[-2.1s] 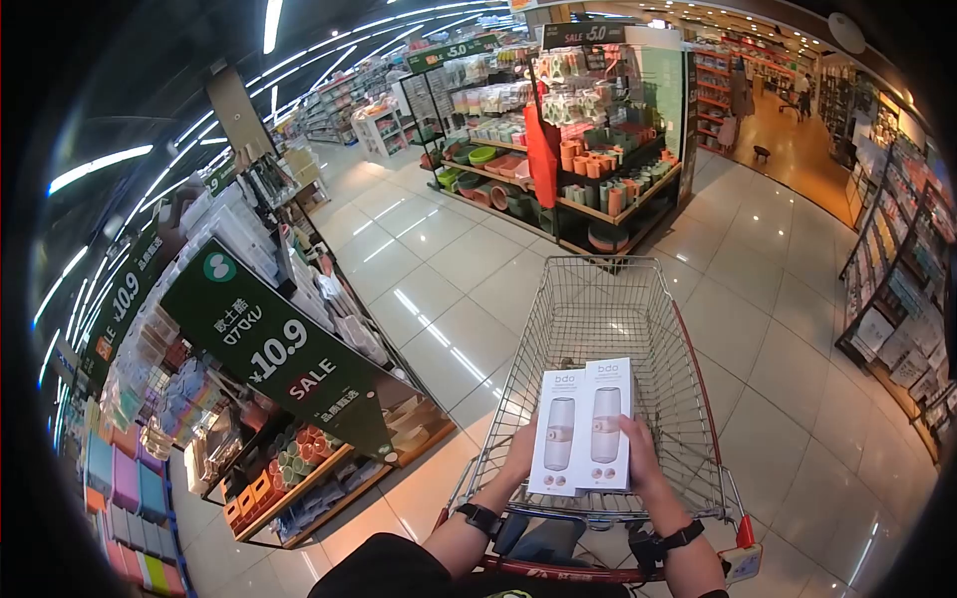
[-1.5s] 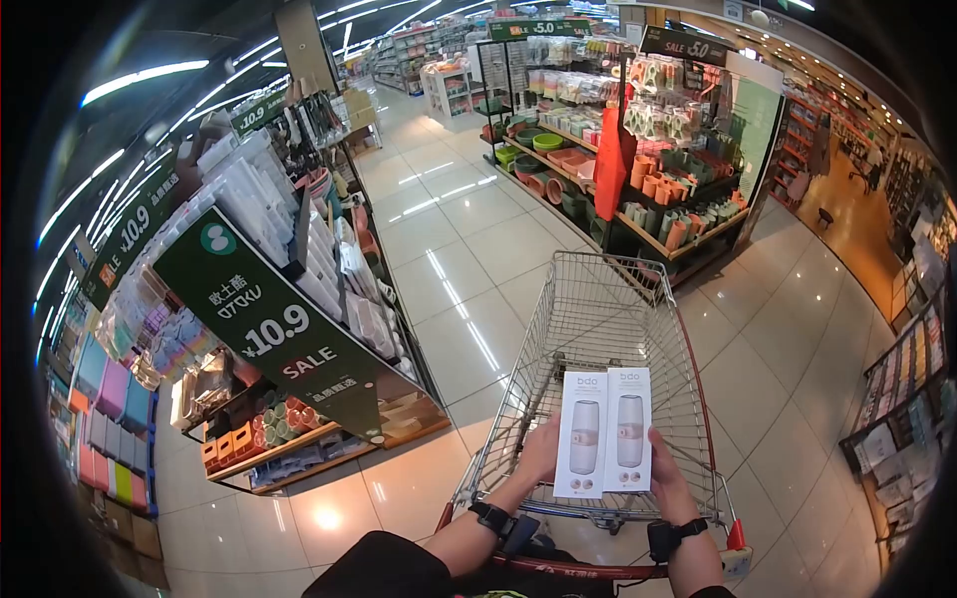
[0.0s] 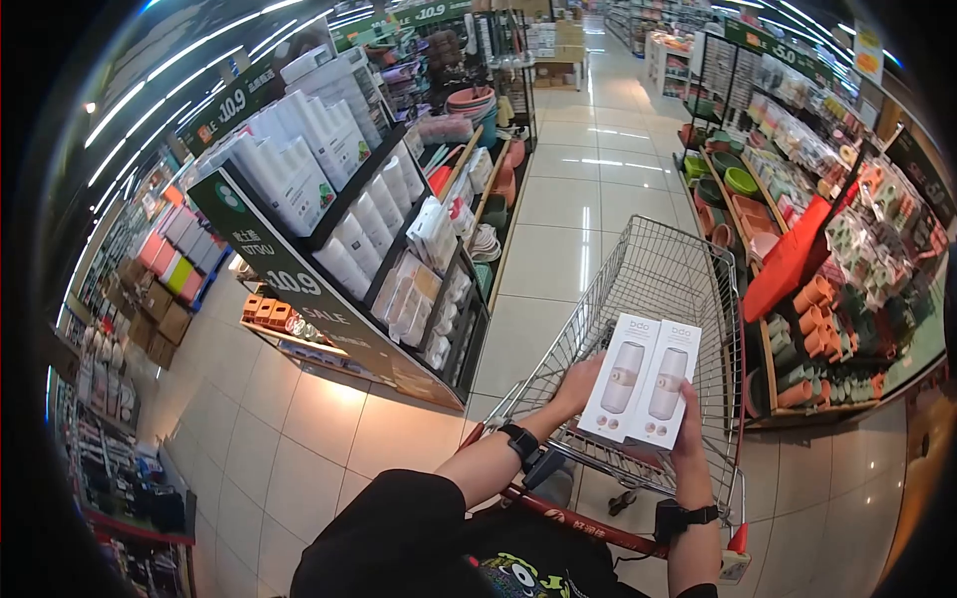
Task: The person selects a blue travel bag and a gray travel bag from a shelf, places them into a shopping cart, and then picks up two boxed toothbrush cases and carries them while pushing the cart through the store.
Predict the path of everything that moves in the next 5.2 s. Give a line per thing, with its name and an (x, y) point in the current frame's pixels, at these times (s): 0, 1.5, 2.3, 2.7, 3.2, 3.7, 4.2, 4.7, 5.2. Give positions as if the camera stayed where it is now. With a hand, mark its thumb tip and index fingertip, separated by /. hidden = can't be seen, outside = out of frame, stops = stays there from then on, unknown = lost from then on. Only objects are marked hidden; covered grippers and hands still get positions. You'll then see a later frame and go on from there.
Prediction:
white boxed toothbrush case: (621, 377) (646, 224) (626, 168) (613, 156) (617, 144) (625, 112) (619, 100) (615, 91) (616, 79)
white boxed toothbrush case: (667, 384) (676, 215) (657, 156) (656, 138) (646, 128) (644, 106) (634, 99) (630, 89) (629, 80)
wire shopping cart with red handle: (643, 366) (653, 204) (647, 155) (664, 149) (655, 128) (647, 104) (638, 92) (624, 83) (618, 73)
left hand: (614, 372)/(608, 359) (627, 208)/(624, 233) (615, 165)/(620, 175) (604, 148)/(612, 158) (614, 140)/(615, 146) (627, 115)/(617, 111) (622, 100)/(614, 102) (615, 91)/(612, 93) (616, 79)/(612, 80)
right hand: (687, 382)/(660, 372) (687, 206)/(668, 214) (664, 151)/(650, 158) (662, 129)/(650, 137) (653, 120)/(643, 130) (649, 102)/(639, 107) (639, 94)/(632, 100) (633, 85)/(626, 90) (633, 76)/(627, 82)

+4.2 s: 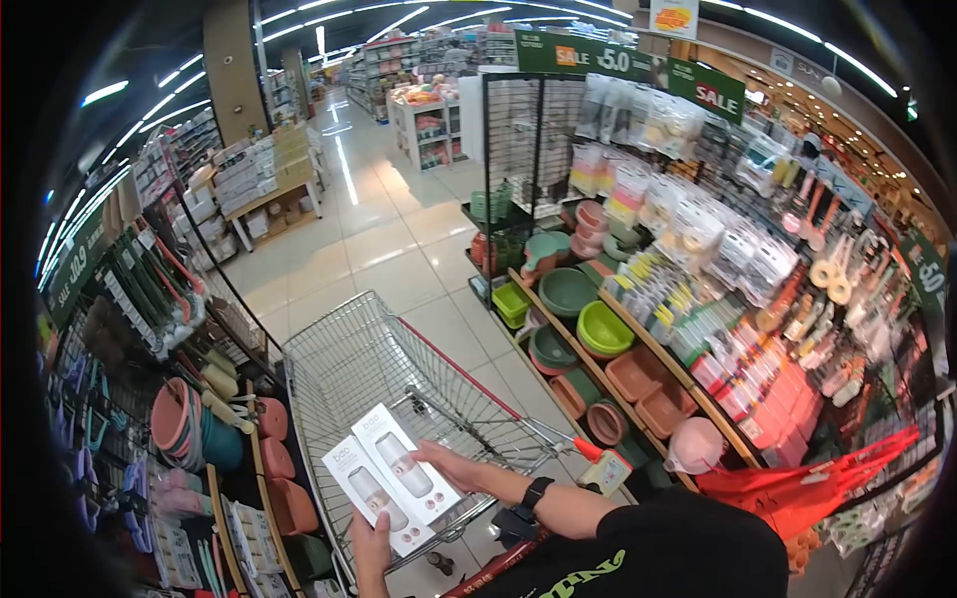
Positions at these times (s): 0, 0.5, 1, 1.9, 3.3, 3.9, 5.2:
white boxed toothbrush case: (375, 498) (346, 403) (338, 324) (331, 248) (337, 190) (328, 189) (290, 187)
white boxed toothbrush case: (405, 463) (375, 376) (365, 306) (353, 231) (354, 185) (338, 175) (299, 176)
wire shopping cart with red handle: (401, 419) (356, 360) (336, 293) (339, 223) (335, 181) (328, 172) (287, 176)
left hand: (385, 514)/(367, 497) (348, 418)/(344, 409) (336, 331)/(331, 325) (330, 252)/(329, 252) (335, 192)/(331, 196) (326, 189)/(321, 193) (290, 186)/(284, 192)
right hand: (411, 453)/(399, 451) (379, 366)/(368, 381) (369, 293)/(362, 306) (355, 224)/(357, 225) (356, 178)/(351, 190) (340, 169)/(338, 175) (300, 172)/(298, 177)

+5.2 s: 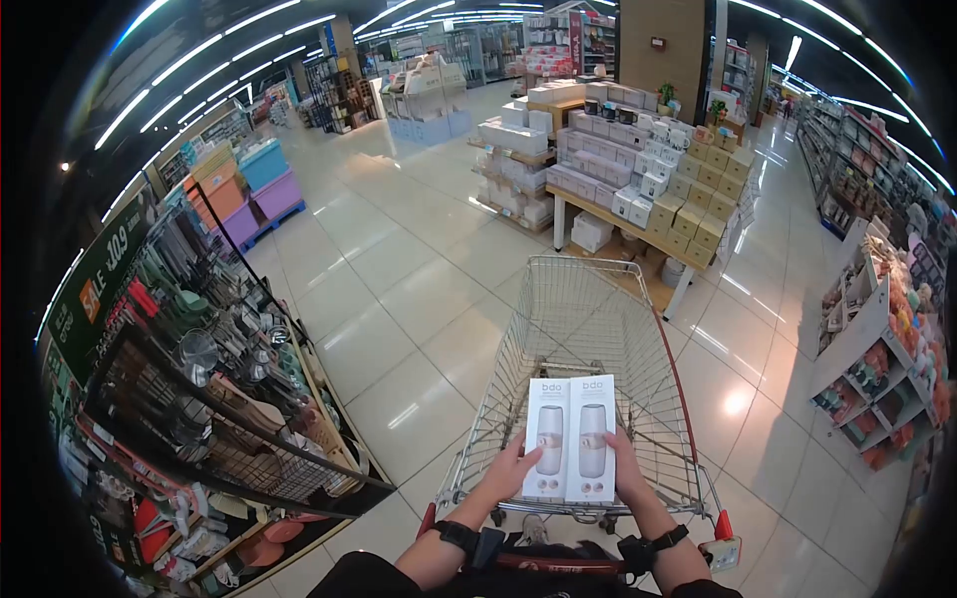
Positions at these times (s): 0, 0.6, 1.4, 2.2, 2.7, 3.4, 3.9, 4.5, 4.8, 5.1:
white boxed toothbrush case: (547, 438) (523, 339) (491, 260) (460, 222) (440, 207) (411, 195) (393, 183) (395, 165) (390, 165) (384, 165)
white boxed toothbrush case: (592, 437) (562, 334) (519, 250) (484, 207) (463, 203) (430, 177) (412, 176) (410, 157) (404, 156) (399, 157)
wire shopping cart with red handle: (580, 389) (548, 300) (517, 229) (484, 196) (470, 189) (441, 169) (426, 166) (409, 151) (407, 148) (402, 148)
left hand: (540, 452)/(530, 426) (518, 350)/(509, 336) (486, 265)/(482, 261) (458, 224)/(456, 225) (437, 209)/(437, 212) (410, 194)/(411, 197) (391, 183)/(393, 187) (393, 165)/(391, 167) (388, 165)/(387, 168) (382, 165)/(382, 169)
right hand: (606, 436)/(596, 427) (575, 327)/(564, 326) (528, 240)/(525, 247) (490, 196)/(489, 205) (467, 194)/(467, 200) (432, 170)/(439, 176) (411, 170)/(420, 174) (409, 153)/(408, 157) (404, 152)/(404, 155) (398, 153)/(399, 156)

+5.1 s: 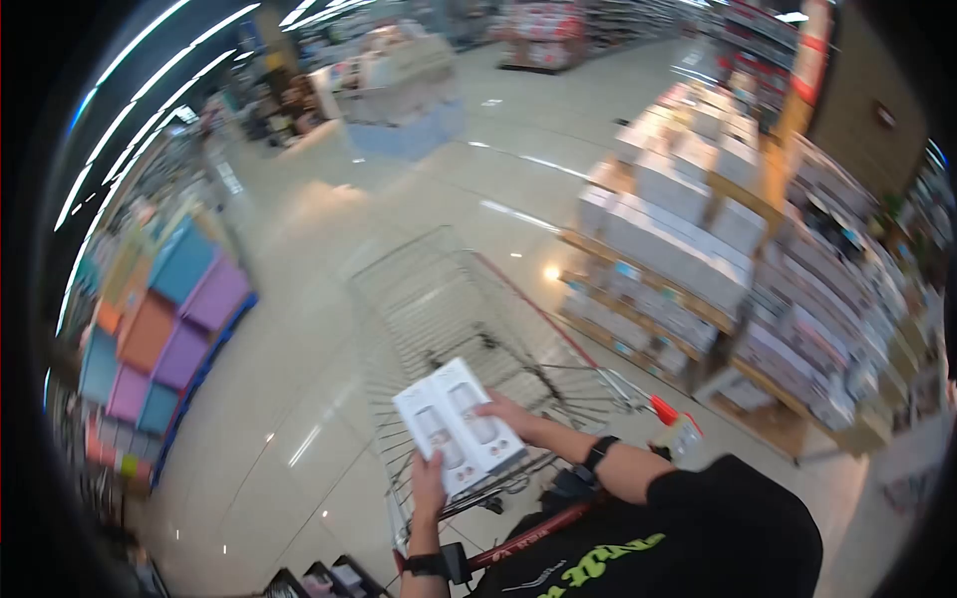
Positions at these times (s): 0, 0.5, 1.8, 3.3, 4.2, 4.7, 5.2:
white boxed toothbrush case: (437, 435) (401, 385) (351, 299) (364, 181) (392, 139) (399, 127) (400, 124)
white boxed toothbrush case: (477, 414) (446, 367) (382, 281) (384, 174) (409, 135) (411, 125) (401, 120)
wire shopping cart with red handle: (464, 359) (402, 389) (387, 252) (398, 162) (426, 121) (430, 112) (424, 113)
left hand: (436, 451)/(431, 439) (396, 394)/(386, 386) (345, 307)/(351, 304) (356, 182)/(364, 185) (384, 138)/(391, 141) (392, 126)/(400, 129) (391, 124)/(400, 127)
right hand: (474, 409)/(467, 391) (445, 350)/(427, 364) (381, 275)/(385, 273) (382, 168)/(392, 170) (406, 130)/(426, 133) (408, 119)/(428, 125) (398, 116)/(418, 119)

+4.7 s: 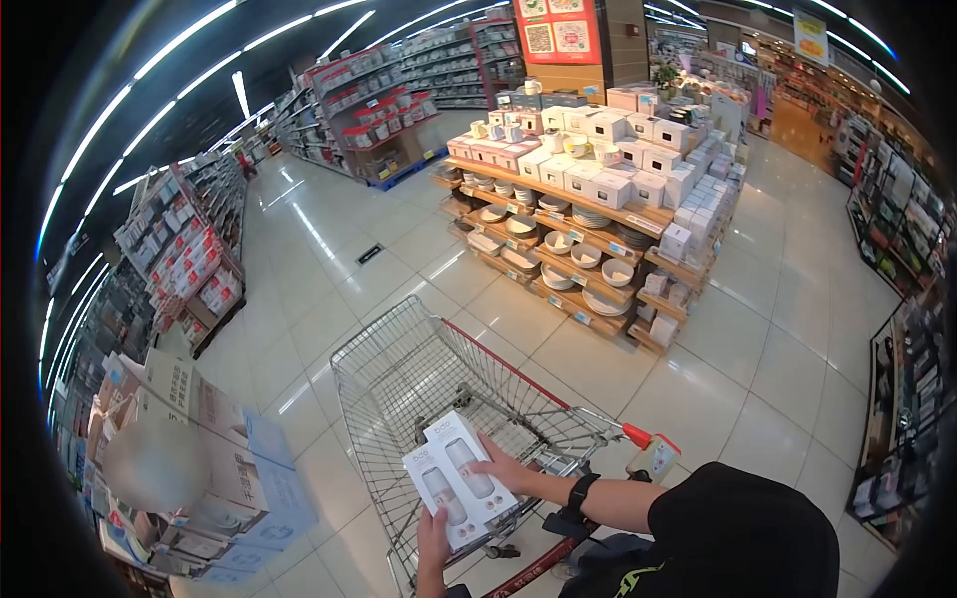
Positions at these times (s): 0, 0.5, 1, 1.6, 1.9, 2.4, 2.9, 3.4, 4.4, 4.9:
white boxed toothbrush case: (441, 496) (436, 494) (445, 504) (486, 496) (537, 528) (611, 530) (655, 549) (754, 484) (825, 401) (839, 365)
white boxed toothbrush case: (471, 466) (474, 478) (489, 505) (525, 513) (580, 560) (655, 577) (728, 569) (796, 519) (862, 420) (871, 369)
wire shopping cart with red handle: (449, 422) (472, 428) (500, 482) (562, 498) (636, 539) (714, 556) (767, 554) (820, 522) (873, 429) (879, 364)
left hand: (442, 510)/(440, 498) (431, 510)/(433, 497) (433, 518)/(445, 512) (470, 505)/(486, 498) (521, 535)/(534, 528) (597, 535)/(605, 538) (671, 537)/(668, 534) (745, 492)/(735, 495) (825, 404)/(815, 416) (838, 362)/(830, 372)
right hand: (469, 466)/(478, 434) (473, 481)/(489, 441) (485, 514)/(516, 476) (524, 522)/(578, 495) (579, 569)/(631, 545) (664, 584)/(701, 564) (721, 581)/(764, 560) (804, 521)/(811, 506) (870, 414)/(873, 414) (876, 365)/(878, 367)

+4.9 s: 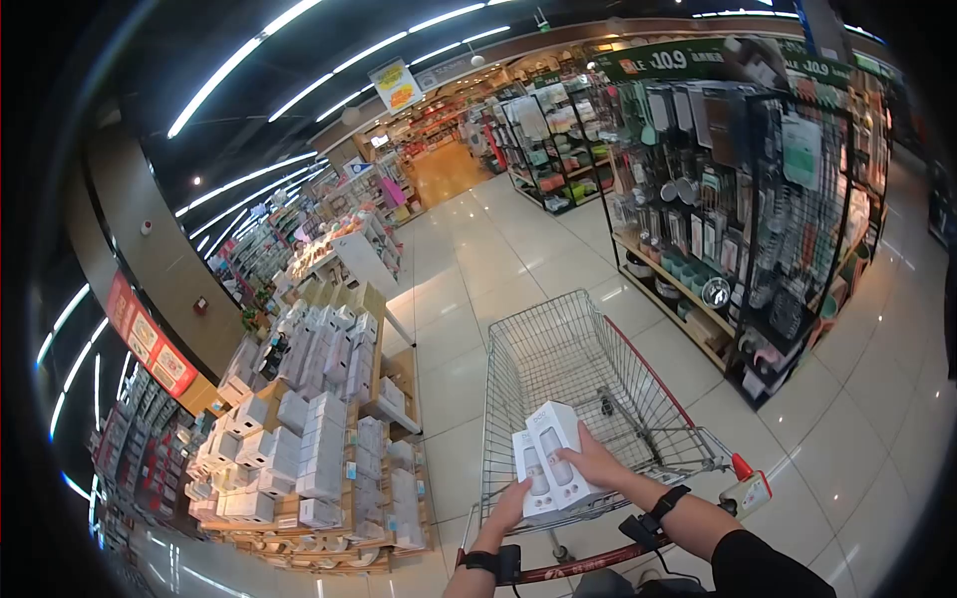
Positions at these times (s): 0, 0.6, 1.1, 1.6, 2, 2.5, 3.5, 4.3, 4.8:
white boxed toothbrush case: (534, 471) (526, 371) (508, 318) (495, 287) (486, 265) (477, 240) (459, 215) (450, 203) (442, 193)
white boxed toothbrush case: (562, 453) (548, 348) (529, 303) (508, 260) (497, 243) (489, 225) (468, 202) (456, 192) (450, 186)
wire shopping cart with red handle: (580, 411) (548, 321) (529, 282) (515, 248) (504, 232) (487, 216) (471, 195) (459, 186) (454, 180)
left hand: (523, 481)/(533, 484) (520, 377)/(522, 382) (503, 322)/(504, 325) (489, 289)/(493, 294) (483, 266)/(485, 271) (474, 239)/(476, 245) (457, 214)/(457, 219) (448, 202)/(445, 208) (440, 193)/(441, 196)
right hand: (557, 453)/(579, 422) (548, 344)/(551, 335) (528, 297)/(539, 289) (507, 256)/(516, 250) (496, 239)/(505, 233) (488, 221)/(495, 218) (467, 199)/(473, 197) (455, 189)/(461, 188) (449, 183)/(455, 182)

